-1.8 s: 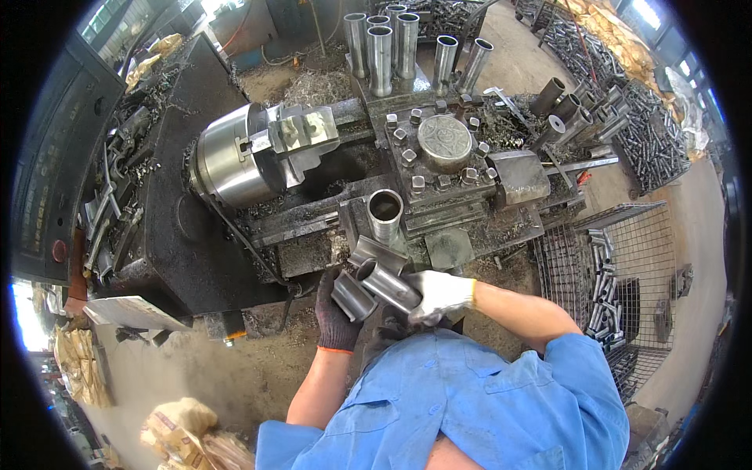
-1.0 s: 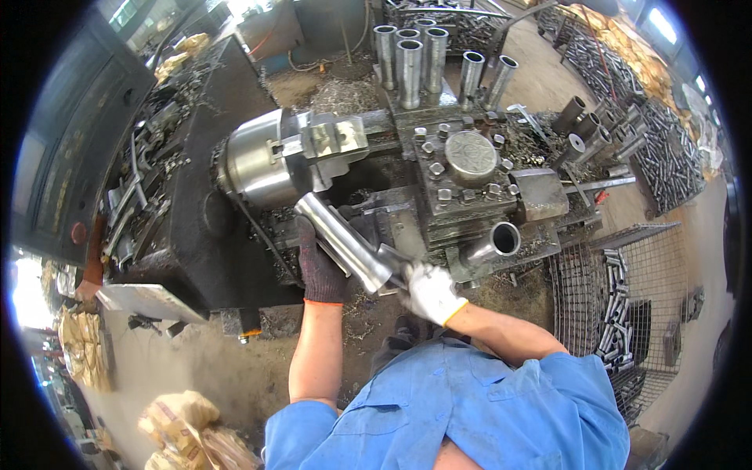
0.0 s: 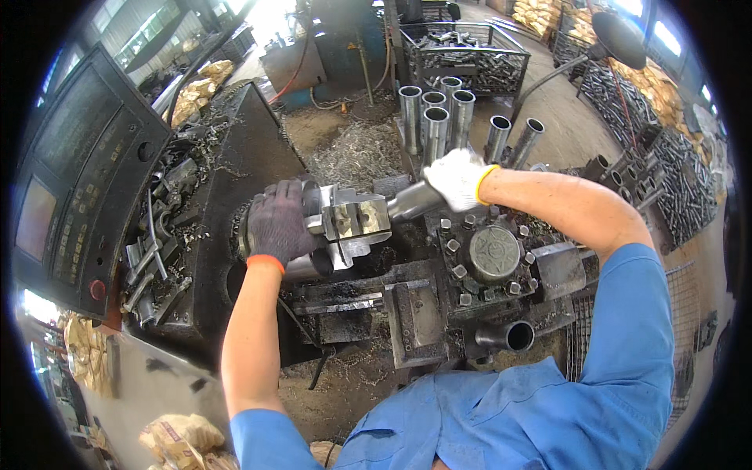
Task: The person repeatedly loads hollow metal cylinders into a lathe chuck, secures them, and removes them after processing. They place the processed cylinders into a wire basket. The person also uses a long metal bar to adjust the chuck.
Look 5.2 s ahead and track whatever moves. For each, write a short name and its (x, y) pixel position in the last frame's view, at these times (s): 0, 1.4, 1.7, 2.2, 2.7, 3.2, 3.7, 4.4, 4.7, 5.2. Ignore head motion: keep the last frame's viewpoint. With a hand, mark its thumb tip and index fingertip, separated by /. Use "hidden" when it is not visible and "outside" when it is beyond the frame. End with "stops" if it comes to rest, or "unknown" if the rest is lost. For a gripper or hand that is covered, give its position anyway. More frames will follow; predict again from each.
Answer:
hollow steel cylinder: (505, 336) (505, 336) (505, 336) (505, 336) (498, 340) outside hidden hidden hidden hidden
hollow steel cylinder: (414, 201) (383, 215) (383, 215) (383, 215) (383, 215) hidden hidden hidden hidden hidden
steel half sleeve: (411, 210) (355, 227) (355, 227) hidden hidden hidden hidden hidden hidden hidden
steel half sleeve: (414, 194) (353, 216) (353, 216) hidden hidden hidden hidden hidden hidden hidden
left hand: (321, 233)/(296, 184) (256, 389)/(266, 389) (216, 384)/(186, 384) (154, 281)/(119, 271) (416, 434)/(402, 425) outside outside unknown
right hand: (450, 199)/(443, 184) (458, 195)/(445, 162) (562, 241)/(562, 225) (565, 320)/(564, 306) (488, 337)/(488, 322) outside outside unknown

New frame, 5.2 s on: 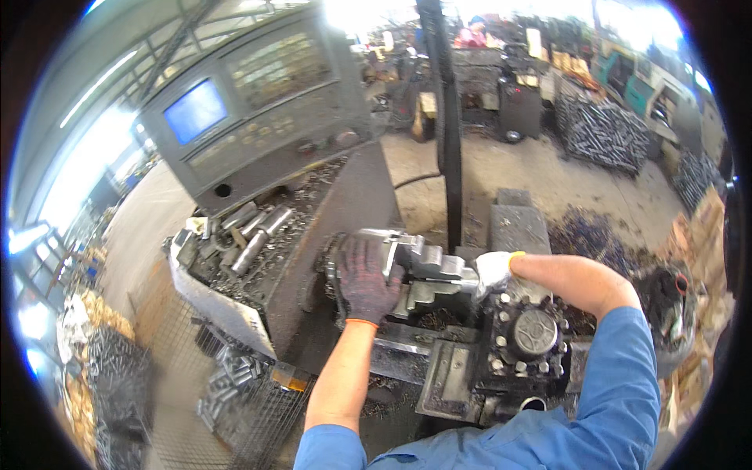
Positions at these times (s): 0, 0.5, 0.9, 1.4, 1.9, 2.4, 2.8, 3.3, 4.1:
hollow steel cylinder: (523, 409) (523, 409) (523, 409) (523, 409) (510, 403) (394, 387) (401, 354) (485, 272) (440, 278)
hollow steel cylinder: (462, 277) (558, 223) (438, 385) outside hidden hidden hidden hidden hidden
steel half sleeve: (441, 286) (570, 263) (435, 405) (397, 403) (423, 425) (389, 385) (397, 353) (491, 278) (438, 281)
steel half sleeve: (443, 274) (581, 247) (448, 402) (460, 399) (460, 399) (460, 363) (423, 347) (492, 265) (440, 271)
left hand: (397, 271)/(371, 240) (403, 271)/(373, 238) (447, 382)/(445, 367) (387, 375)/(412, 377) (428, 398)/(440, 395) (380, 352)/(401, 352) (362, 329)/(397, 313) (355, 379)/(362, 368) (282, 388)/(289, 386)
right hand: (483, 298)/(491, 284) (547, 276)/(576, 222) (433, 422)/(445, 413) outside (482, 419)/(502, 388) (445, 396)/(463, 386) (409, 387)/(429, 354) (517, 284)/(515, 257) (474, 287)/(464, 249)

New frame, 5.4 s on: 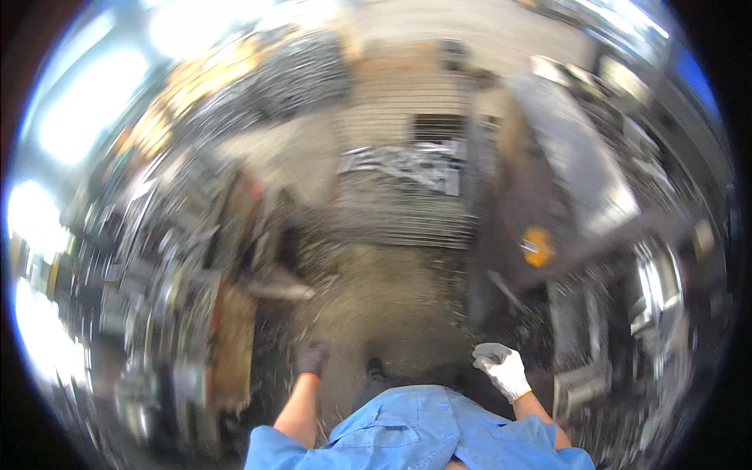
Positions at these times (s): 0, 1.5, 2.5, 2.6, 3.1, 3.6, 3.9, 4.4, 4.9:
hollow steel cylinder: hidden hidden hidden (358, 156) (305, 164) (218, 347) (169, 397) (168, 383) (155, 381)
hollow steel cylinder: hidden (379, 145) (357, 148) (355, 145) (319, 154) (213, 250) (126, 265) (124, 316) (121, 332)
left hand: (324, 345)/(325, 347) (287, 149)/(277, 140) (285, 138)/(281, 131) (286, 140)/(281, 135) (329, 171)/(324, 153) (245, 347)/(238, 355) (195, 393)/(188, 400) (197, 387)/(183, 389) (144, 412)/(127, 415)
right hand: (478, 362)/(477, 351) (373, 204)/(374, 203) (366, 160)/(367, 159) (363, 155)/(365, 155) (342, 164)/(336, 168) (227, 239)/(225, 232) (128, 248)/(115, 236) (120, 317)/(114, 311) (155, 366)/(156, 364)

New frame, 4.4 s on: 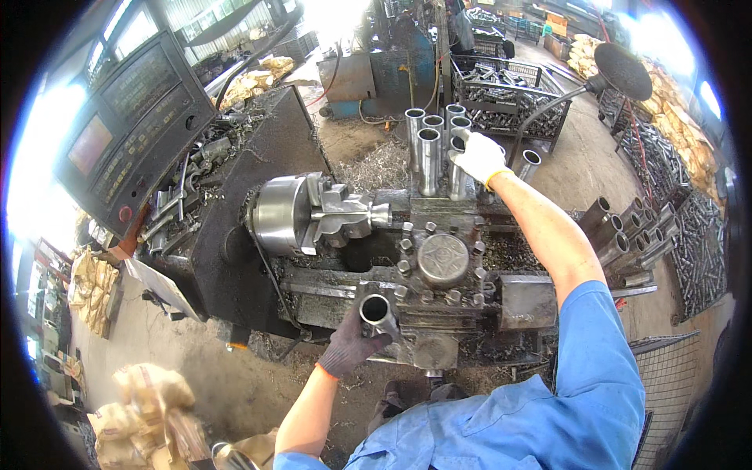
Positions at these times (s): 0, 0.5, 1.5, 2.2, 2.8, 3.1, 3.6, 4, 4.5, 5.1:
hollow steel cylinder: (364, 217) (361, 214) (452, 161) (364, 352) (441, 350) stops
hollow steel cylinder: (378, 316) (376, 313) (376, 313) (376, 313) (379, 304) (313, 311) (318, 314) (390, 190) (380, 219) (369, 213)
hollow steel cylinder: (457, 162) (428, 158) stops
steel half sleeve: hidden (354, 222) (462, 183) (361, 363) (373, 349) (309, 320) (320, 318) (392, 200) (359, 222) (343, 220)
steel half sleeve: hidden (347, 208) (473, 167) (380, 340) (398, 345) (366, 336) (328, 312) (396, 186) (361, 211) (343, 209)
left hand: (385, 338)/(375, 305) (310, 218)/(290, 188) (306, 217)/(285, 187) (360, 343)/(369, 336) (391, 316)/(376, 282) (287, 288)/(318, 284) (283, 310)/(324, 289) (313, 316)/(322, 302) (234, 359)/(243, 358) (232, 353)/(244, 353)
right hand: (453, 155)/(455, 135) (395, 235)/(396, 221) (474, 217)/(495, 174) (383, 390)/(398, 373) (450, 370)/(463, 353) (376, 355)/(382, 341) (315, 352)/(341, 333) (442, 196)/(424, 168) (406, 239)/(398, 213) (402, 205)/(404, 171)

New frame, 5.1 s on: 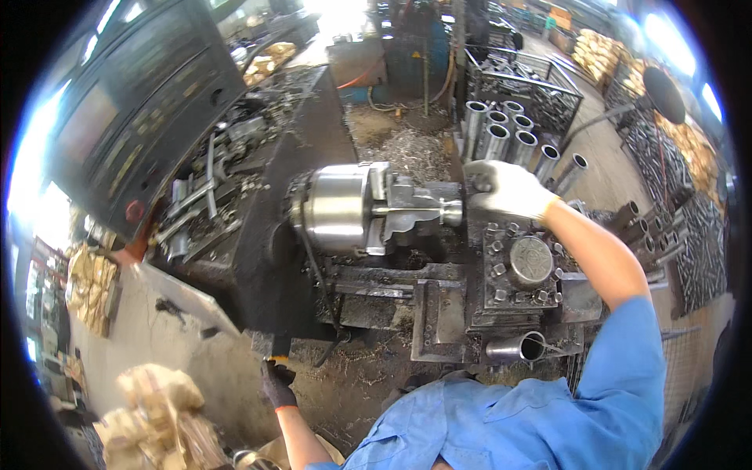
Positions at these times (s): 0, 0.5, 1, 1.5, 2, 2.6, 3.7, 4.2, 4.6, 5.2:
hollow steel cylinder: (516, 347) (516, 347) (520, 347) outside outside hidden hidden hidden hidden hidden
left hand: (262, 361)/(273, 360) (188, 179)/(162, 166) (516, 354)/(518, 311) outside outside outside unknown
right hand: (477, 203)/(472, 167) (599, 318)/(599, 306) (498, 366)/(500, 333) (401, 454)/(378, 441) outside outside unknown

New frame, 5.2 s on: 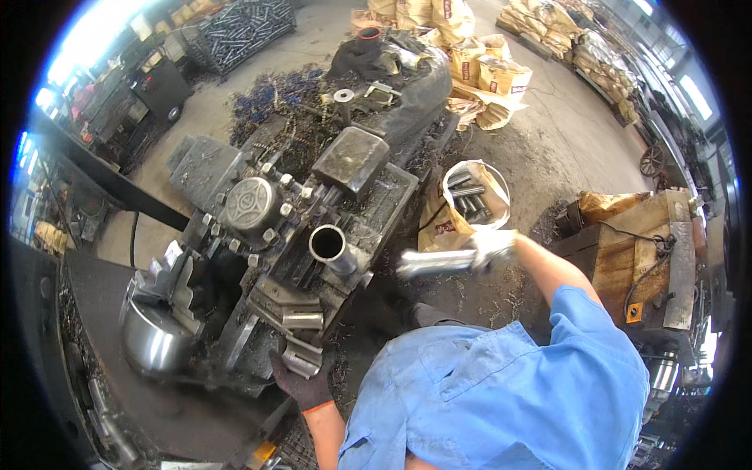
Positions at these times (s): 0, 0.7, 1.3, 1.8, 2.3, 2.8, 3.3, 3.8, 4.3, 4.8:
hollow steel cylinder: (334, 250) (334, 303) (251, 343) (186, 218) (205, 235) (184, 260) (184, 260) hidden hidden hidden
steel half sleeve: (302, 358) (321, 356) (254, 343) (191, 220) (198, 261) (180, 279) (180, 279) hidden hidden hidden
steel half sleeve: (302, 317) (302, 317) (256, 326) (188, 210) (194, 254) (169, 274) (169, 274) hidden hidden hidden
left hand: (271, 354)/(286, 333) (287, 346)/(303, 327) (223, 353)/(232, 322) (261, 395)/(260, 381) outside/(290, 458) (286, 458)/(282, 457) (84, 338)/(51, 344) (280, 381)/(262, 383) (599, 305)/(604, 300) (594, 365)/(597, 362)
right hand: (473, 274)/(469, 265) (336, 312)/(316, 291) (276, 350)/(280, 317) (209, 192)/(190, 191) (236, 224)/(229, 214) (185, 211)/(167, 196) (309, 205)/(284, 195) (315, 329)/(301, 335) (448, 454)/(444, 459) (497, 446)/(492, 446)

